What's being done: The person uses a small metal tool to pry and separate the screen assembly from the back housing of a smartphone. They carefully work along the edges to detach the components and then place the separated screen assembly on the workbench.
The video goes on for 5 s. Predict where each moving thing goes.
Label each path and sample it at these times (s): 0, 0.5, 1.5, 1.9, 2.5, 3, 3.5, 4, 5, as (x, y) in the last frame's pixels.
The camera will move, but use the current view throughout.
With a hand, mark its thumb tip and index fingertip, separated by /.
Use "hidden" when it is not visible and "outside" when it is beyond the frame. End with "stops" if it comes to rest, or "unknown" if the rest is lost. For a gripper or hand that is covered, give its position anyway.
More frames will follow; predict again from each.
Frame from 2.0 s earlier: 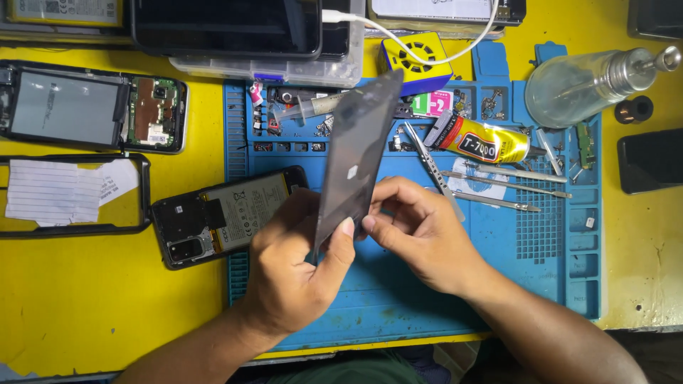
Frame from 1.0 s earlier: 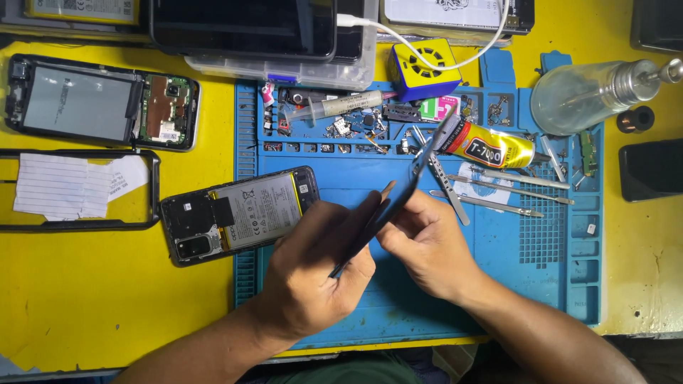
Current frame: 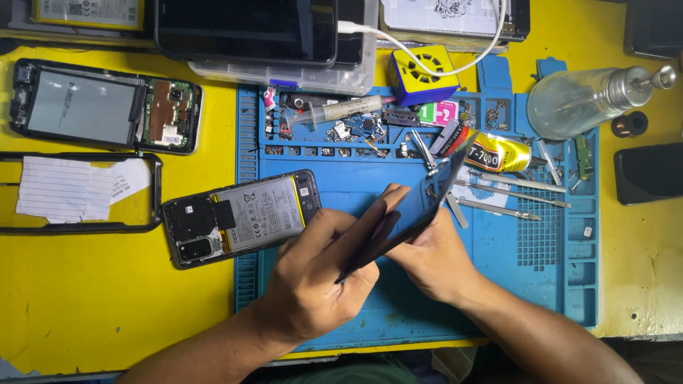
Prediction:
black phone back cover: (408, 211) (398, 205) (377, 179) (404, 216) (382, 288) stops
left hand: (361, 245)/(378, 207) (359, 239)/(378, 204) (367, 232)/(376, 233) (389, 253)/(392, 244) (368, 219)/(347, 241) (359, 220)/(361, 220) (364, 225)/(369, 224) (371, 231)/(368, 235) (373, 229)/(370, 231)
right hand: (362, 234)/(374, 230) (368, 237)/(374, 228) (395, 217)/(399, 184) (459, 162)/(450, 180) (396, 225)/(395, 233) (391, 226)/(387, 228) (388, 228)/(384, 230) (382, 240)/(387, 243) (384, 240)/(390, 243)

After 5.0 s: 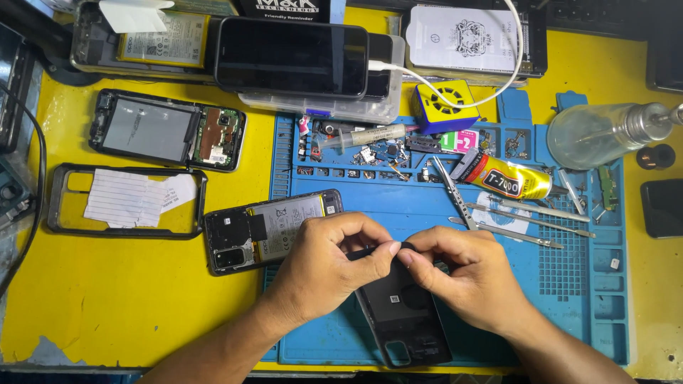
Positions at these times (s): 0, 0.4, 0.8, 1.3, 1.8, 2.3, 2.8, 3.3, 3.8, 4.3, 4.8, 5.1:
black phone back cover: (399, 305) (400, 310) (412, 308) (443, 327) (425, 254) (441, 215) (403, 210) (403, 165) (386, 179) stops
opened smartphone with exposed yellow-edged battery: (273, 233) (273, 233) (273, 233) (273, 233) (273, 233) (273, 233) (273, 233) (275, 229) (278, 228) (273, 238) (249, 148) (291, 166)
small metal pry tool: hidden hidden hidden hidden hidden hidden hidden hidden hidden (509, 209) (530, 174) (478, 168)
left hand: (395, 248)/(391, 249) (395, 246)/(386, 250) (387, 231)/(390, 226) (389, 240)/(373, 250) (388, 238)/(392, 217) (395, 256)/(383, 266) (335, 198)/(342, 183) (294, 273)/(294, 201) (298, 279)/(290, 188) (295, 240)/(290, 205) (230, 117)/(248, 117) (285, 134)/(308, 124)
right hand: (404, 259)/(410, 263) (403, 260)/(409, 266) (413, 251)/(417, 255) (413, 259)/(401, 267) (463, 202)/(463, 199) (503, 174)/(502, 175) (457, 204)/(466, 184) (451, 183)/(460, 147) (496, 197)/(498, 195) (516, 221)/(515, 211) (539, 183)/(532, 172) (491, 179)/(494, 170)

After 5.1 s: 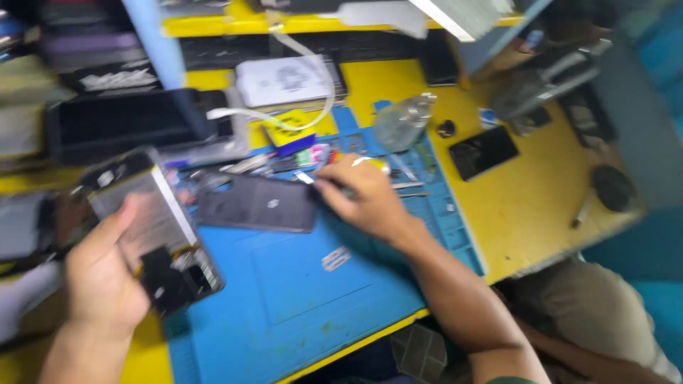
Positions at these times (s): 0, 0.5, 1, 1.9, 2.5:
opened smartphone with exposed yellow-edged battery: (152, 231) (185, 257) (133, 220) (184, 268) (200, 268)
small metal pry tool: (307, 179) (431, 147) hidden hidden hidden
left hand: (131, 205)/(157, 189) (182, 230)/(214, 238) (138, 201)/(170, 218) (178, 245)/(202, 247) (194, 236)/(215, 229)
right hand: (320, 183)/(319, 177) (421, 143)/(419, 142) (531, 128)/(525, 121) (494, 29)/(511, 14) (562, 73)/(556, 63)

